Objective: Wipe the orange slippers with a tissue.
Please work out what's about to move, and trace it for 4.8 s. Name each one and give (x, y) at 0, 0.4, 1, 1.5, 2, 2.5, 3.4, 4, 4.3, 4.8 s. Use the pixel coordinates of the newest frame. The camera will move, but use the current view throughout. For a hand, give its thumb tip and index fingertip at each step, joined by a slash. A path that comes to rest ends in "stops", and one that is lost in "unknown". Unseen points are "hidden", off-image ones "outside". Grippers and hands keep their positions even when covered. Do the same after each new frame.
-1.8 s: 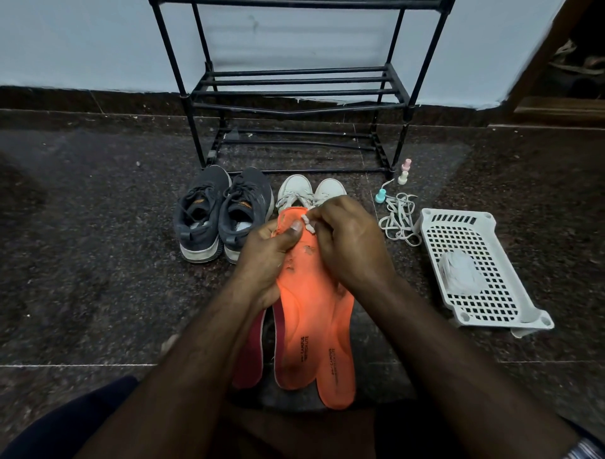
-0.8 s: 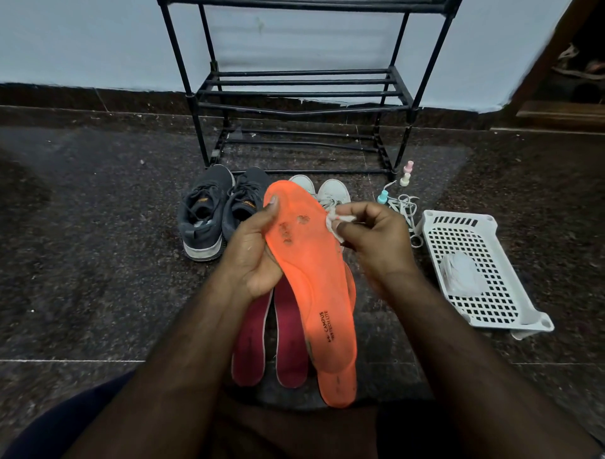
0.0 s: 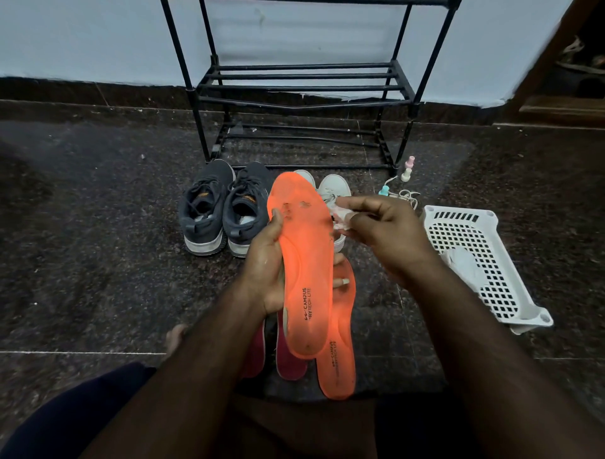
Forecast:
orange insole: (306, 262) (309, 268) (303, 280) (304, 273) (309, 268) (300, 249) (291, 249) (279, 231) (281, 229) (301, 216)
crumpled white tissue: (339, 217) (310, 235) (297, 254) (295, 242) (311, 236) (296, 260) (314, 255) (305, 263) (312, 260) (306, 258)
left hand: (279, 210)/(333, 227) (291, 219)/(333, 231) (289, 216)/(324, 231) (288, 224)/(326, 240) (277, 216)/(332, 226) (272, 217)/(316, 225) (273, 210)/(317, 221) (273, 216)/(301, 209) (272, 214)/(311, 210) (286, 216)/(324, 226)
right hand: (344, 214)/(334, 203) (311, 240)/(306, 230) (300, 248)/(294, 243) (299, 242)/(296, 237) (322, 234)/(317, 223) (299, 262)/(293, 256) (317, 250)/(312, 242) (310, 263)/(301, 255) (316, 261)/(311, 254) (309, 260)/(303, 252)

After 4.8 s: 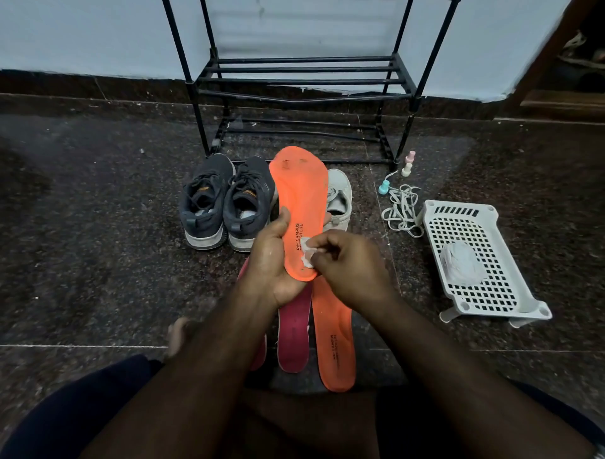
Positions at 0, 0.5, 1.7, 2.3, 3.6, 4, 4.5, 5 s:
orange insole: (302, 210) (301, 210) (305, 227) (304, 239) (379, 300) stops
crumpled white tissue: (308, 251) (293, 260) (319, 223) (310, 250) (396, 297) (378, 300) (374, 287) (341, 288)
left hand: (287, 209)/(325, 220) (283, 215)/(320, 230) (303, 230)/(325, 224) (299, 229)/(313, 224) (327, 304)/(333, 287) (324, 313)/(331, 282) (323, 311)/(328, 281) (301, 293)/(323, 282)
right hand: (311, 253)/(305, 245) (301, 263)/(291, 255) (332, 224)/(322, 215) (325, 245)/(316, 240) (395, 285)/(395, 288) (382, 294)/(378, 291) (376, 290)/(374, 284) (345, 289)/(341, 286)

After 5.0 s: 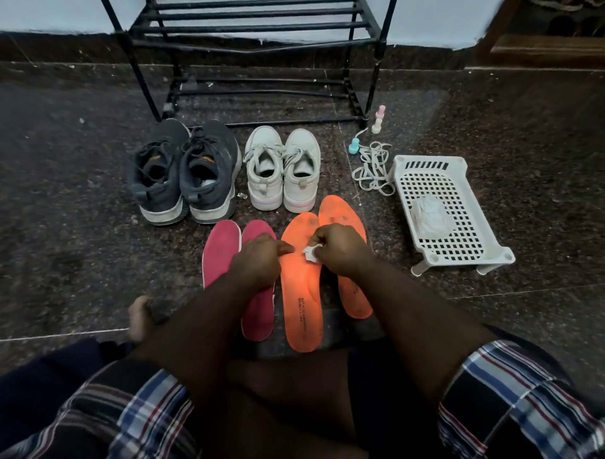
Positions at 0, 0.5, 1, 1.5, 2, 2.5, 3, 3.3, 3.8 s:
crumpled white tissue: (311, 253) (309, 311) (320, 345) (350, 254) (334, 272) (366, 249) (358, 256) (356, 248) (347, 235)
left hand: (271, 261)/(295, 249) (269, 261)/(293, 249) (271, 260)/(295, 247) (315, 291)/(323, 258) (322, 272)/(334, 253) (299, 271)/(302, 255) (261, 274)/(266, 265) (270, 273)/(274, 271) (337, 240)/(339, 235)
right hand: (315, 253)/(311, 250) (308, 301)/(307, 302) (306, 335)/(303, 329) (357, 257)/(352, 254) (335, 274)/(339, 271) (372, 251)/(368, 246) (363, 258)/(365, 255) (365, 246)/(358, 247) (351, 245)/(347, 225)

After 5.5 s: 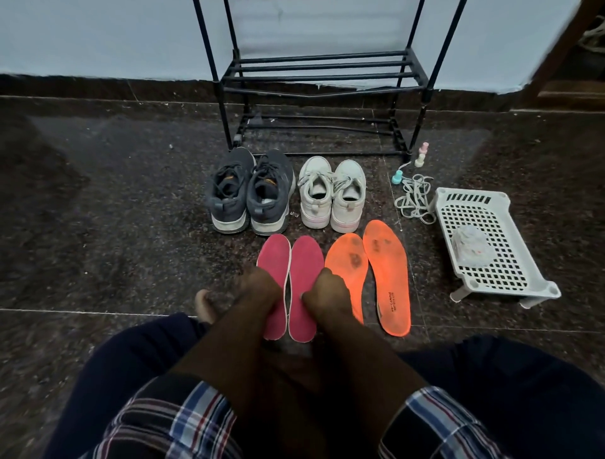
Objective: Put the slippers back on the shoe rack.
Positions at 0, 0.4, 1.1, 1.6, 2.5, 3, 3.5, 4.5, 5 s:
pink insole: hidden (277, 282) (296, 250) (281, 193) (266, 73) stops
pink insole: (303, 287) (303, 287) (336, 244) (329, 174) (302, 60) (292, 72) stops
right hand: (308, 292)/(321, 281) (313, 290)/(323, 280) (346, 247)/(344, 239) (330, 205)/(325, 181) (307, 76)/(309, 64) (304, 87)/(301, 78) (303, 89)/(301, 81) (322, 107)/(322, 98) (403, 265)/(413, 268)

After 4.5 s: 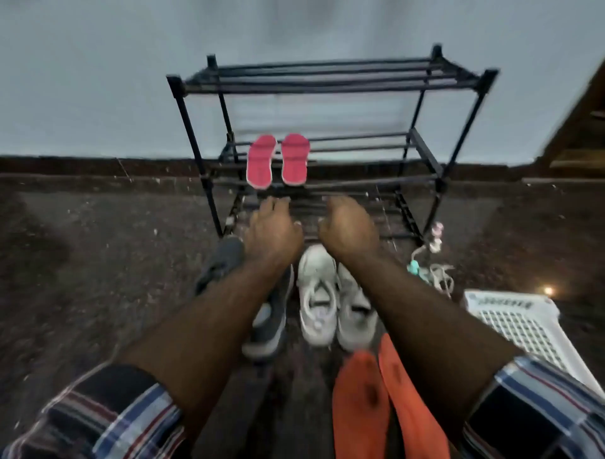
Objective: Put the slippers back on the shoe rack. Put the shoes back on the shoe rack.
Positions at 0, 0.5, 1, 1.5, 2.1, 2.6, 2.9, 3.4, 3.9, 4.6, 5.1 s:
orange insole: (408, 402) (402, 389) (403, 385) (403, 381) (421, 369) (416, 243) (394, 158) (373, 155) (376, 155) stops
orange insole: (360, 416) (359, 415) (359, 414) (358, 413) (364, 401) (348, 264) (339, 168) (333, 165) stops
dark grey sneaker: (219, 267) (219, 267) (219, 267) (219, 267) (219, 267) (219, 267) (219, 267) (219, 267) (219, 267) (219, 267) (218, 291)
dark grey sneaker: (270, 317) (270, 317) (270, 317) (270, 317) (270, 317) (270, 317) (270, 317) (270, 317) (270, 317) (270, 317) (255, 317)
right hand: (324, 218)/(324, 206) (446, 443)/(458, 439) unknown

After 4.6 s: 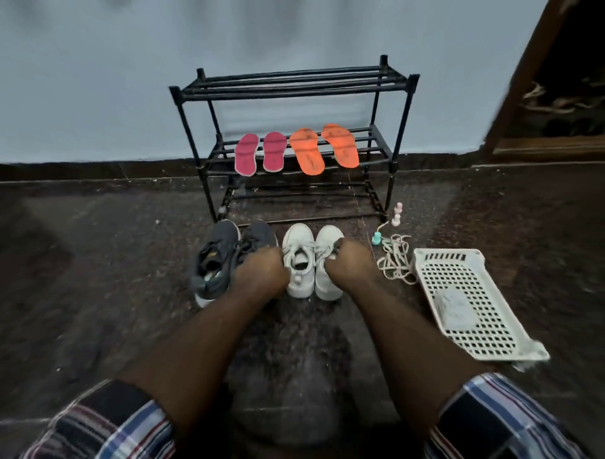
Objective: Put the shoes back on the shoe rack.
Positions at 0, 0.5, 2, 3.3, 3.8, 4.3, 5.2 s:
dark grey sneaker: (216, 263) (212, 261) (225, 320) (222, 318) (218, 313) (222, 316) (212, 297)
dark grey sneaker: (253, 244) (247, 269) (206, 292) (206, 292) (206, 292) (206, 292) (225, 298)
left hand: (286, 269)/(278, 271) (217, 301)/(212, 297) (218, 302)/(218, 308) (215, 317)/(206, 316) (220, 314)/(197, 308) (234, 328)/(204, 314) (251, 289)/(248, 292)
right hand: (331, 260)/(336, 254) (257, 306)/(262, 292) (230, 312)/(224, 298) (235, 302)/(237, 299) (229, 313)/(225, 299) (238, 295)/(235, 287) (265, 273)/(265, 272)

